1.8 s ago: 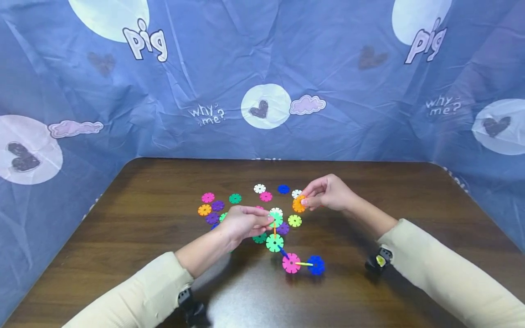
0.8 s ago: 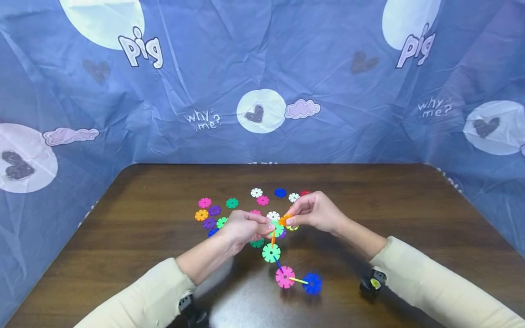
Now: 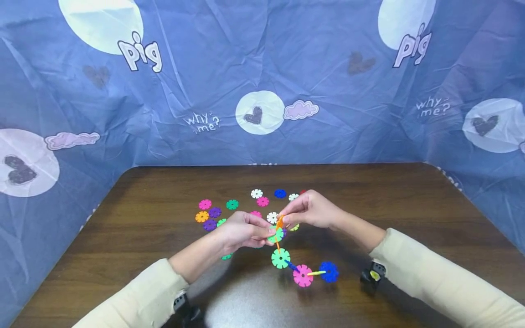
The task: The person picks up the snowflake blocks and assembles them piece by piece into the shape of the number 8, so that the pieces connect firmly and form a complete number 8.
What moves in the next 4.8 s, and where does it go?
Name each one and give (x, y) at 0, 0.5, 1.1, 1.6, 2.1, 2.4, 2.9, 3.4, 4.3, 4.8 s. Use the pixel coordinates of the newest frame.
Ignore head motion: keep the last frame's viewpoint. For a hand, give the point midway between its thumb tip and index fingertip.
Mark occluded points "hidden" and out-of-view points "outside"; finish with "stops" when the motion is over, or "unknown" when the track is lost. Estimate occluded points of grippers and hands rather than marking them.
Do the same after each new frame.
chain of connected snowflake blocks: (291, 266) (288, 264) (287, 261) (277, 261) (274, 262) (275, 264) (274, 269) (281, 265) (291, 267) (287, 269)
orange snowflake block: (280, 222) (279, 220) (278, 218) (278, 218) (277, 220) (278, 221) (277, 225) (272, 223) (277, 233) (275, 236)
red snowflake block: (319, 203) (319, 203) (325, 204) (304, 200) (289, 210) (287, 215) (285, 220) (277, 216) (277, 222) (276, 226)
right hand: (279, 214) (300, 194) (317, 202) (298, 198) (285, 207) (283, 210) (281, 214) (276, 211) (274, 217) (287, 203)

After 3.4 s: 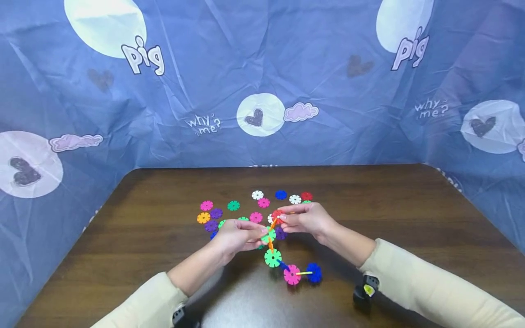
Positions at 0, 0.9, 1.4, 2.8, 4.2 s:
chain of connected snowflake blocks: (282, 265) (292, 267) (288, 270) (287, 272) (295, 275)
orange snowflake block: (273, 224) (278, 233) (276, 237) (277, 238) (281, 243)
red snowflake block: (278, 217) (277, 222) (277, 227) (278, 228) (282, 233)
green snowflake block: (308, 203) (308, 203) hidden (292, 214) (288, 224)
left hand: (265, 227) (273, 220) (273, 222) (274, 223) (276, 228)
right hand: (277, 212) (275, 217) (288, 204) (291, 211) (288, 220)

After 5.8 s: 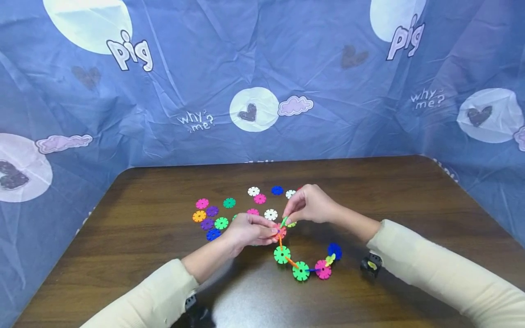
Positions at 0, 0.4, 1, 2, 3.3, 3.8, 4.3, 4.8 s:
orange snowflake block: (281, 243) (279, 247) (276, 247) (276, 247) (277, 246) (278, 247) (286, 250) (286, 259)
red snowflake block: (280, 232) (276, 236) (273, 237) (273, 237) (273, 236) (275, 237) (279, 240) (278, 251)
green snowflake block: (284, 222) (281, 226) (277, 226) (277, 225) (277, 224) (280, 226) (282, 229) (279, 239)
red snowflake block: hidden hidden hidden (306, 192) (286, 212) (285, 217) (283, 219) (279, 227)
right hand: (282, 218) (279, 220) (281, 206) (298, 192) (281, 208) (279, 212) (275, 213) (279, 222)

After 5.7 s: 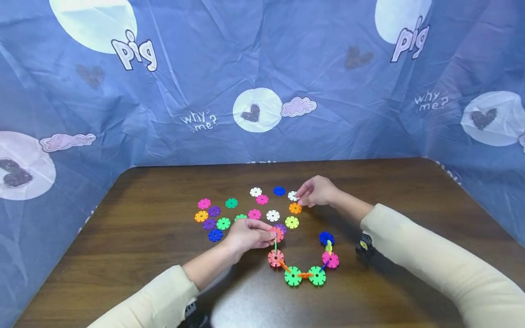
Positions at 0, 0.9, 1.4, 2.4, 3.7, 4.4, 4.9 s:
chain of connected snowflake blocks: (305, 275) (305, 275) (304, 274) (309, 280) (309, 278) (309, 282) (308, 291)
orange snowflake block: (284, 266) (284, 266) (284, 266) (288, 270) (288, 268) (287, 272) (286, 279)
red snowflake block: (276, 259) (275, 258) (275, 258) (279, 262) (279, 261) (278, 265) (277, 270)
green snowflake block: (276, 245) (275, 245) (275, 245) (278, 250) (277, 248) (277, 252) (277, 257)
red snowflake block: (276, 234) (276, 235) (276, 234) (278, 239) (277, 238) (276, 241) (277, 246)
orange snowflake block: (295, 209) (303, 212) (290, 222) (283, 229) (283, 227) (283, 232) (284, 237)
white snowflake block: (293, 196) (293, 196) (293, 196) (293, 196) (296, 201) (291, 222) (291, 226)
right hand: (293, 201) (300, 209) (289, 219) (280, 225) (293, 197) (288, 217) (289, 224)

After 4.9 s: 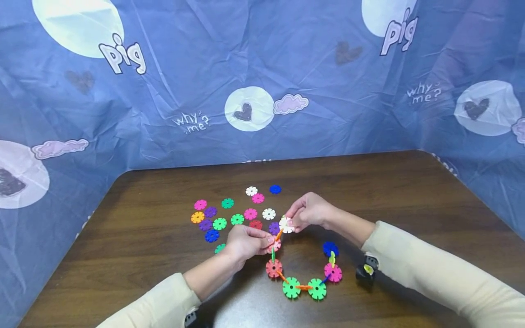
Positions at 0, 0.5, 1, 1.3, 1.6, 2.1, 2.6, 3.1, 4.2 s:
chain of connected snowflake blocks: (304, 288) (304, 272) (309, 281) (308, 281) (309, 282) (308, 281) (310, 281) (310, 285) (283, 297)
orange snowflake block: (282, 277) (291, 267) (296, 278) (296, 278) (296, 278) (295, 277) (298, 277) (298, 281) (271, 292)
red snowflake block: (273, 268) (281, 263) (285, 278) (284, 276) (285, 277) (284, 275) (286, 276) (286, 279) (260, 287)
green snowflake block: (273, 255) (277, 252) (277, 267) (278, 265) (278, 266) (278, 265) (280, 265) (280, 267) (255, 275)
red snowflake block: (273, 244) (274, 241) (271, 255) (271, 254) (272, 255) (271, 254) (273, 254) (273, 257) (250, 263)
orange snowflake block: (279, 235) (276, 231) (274, 244) (274, 242) (274, 243) (273, 242) (274, 243) (274, 245) (253, 250)
white snowflake block: (286, 224) (279, 218) (279, 233) (277, 232) (277, 232) (275, 232) (276, 231) (276, 233) (257, 239)
yellow-green snowflake block: (287, 220) (287, 220) (287, 220) (287, 220) (287, 220) (289, 219) (285, 224) (282, 227) (265, 233)
left hand: (271, 235) (269, 233) (272, 228) (272, 228) (272, 228) (271, 226) (271, 226) (271, 230) (254, 234)
right hand: (284, 222) (277, 213) (277, 225) (281, 212) (283, 217) (285, 217) (281, 220) (279, 225) (276, 224)

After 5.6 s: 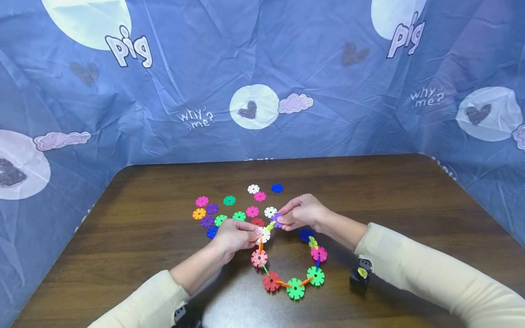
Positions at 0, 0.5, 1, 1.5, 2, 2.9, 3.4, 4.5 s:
chain of connected snowflake blocks: (285, 284) (293, 282) (292, 288) (290, 289) (290, 289) (290, 287) (302, 291) (301, 292)
orange snowflake block: (283, 284) (304, 279) (304, 285) (301, 285) (301, 285) (301, 282) (313, 285) (311, 286)
red snowflake block: (272, 282) (293, 282) (292, 288) (290, 289) (290, 289) (290, 287) (302, 291) (301, 292)
green snowflake block: (266, 270) (283, 273) (282, 281) (280, 282) (279, 281) (279, 280) (290, 284) (289, 287)
red snowflake block: (259, 259) (272, 265) (270, 274) (268, 275) (268, 275) (267, 274) (278, 281) (277, 283)
orange snowflake block: (261, 246) (270, 253) (266, 262) (264, 263) (264, 263) (263, 263) (272, 269) (270, 272)
white snowflake block: (263, 234) (267, 241) (263, 250) (260, 252) (259, 251) (258, 251) (265, 258) (264, 260)
yellow-green snowflake block: (270, 226) (271, 230) (267, 238) (263, 240) (263, 239) (261, 239) (268, 245) (265, 248)
purple snowflake block: (278, 220) (275, 222) (272, 229) (268, 230) (267, 230) (266, 230) (271, 234) (269, 238)
white snowflake block: (270, 211) (270, 211) (270, 211) (270, 212) (270, 212) (273, 224) (276, 229) (274, 231)
right hand: (274, 216) (274, 216) (274, 213) (269, 210) (271, 210) (275, 222) (274, 225) (272, 189)

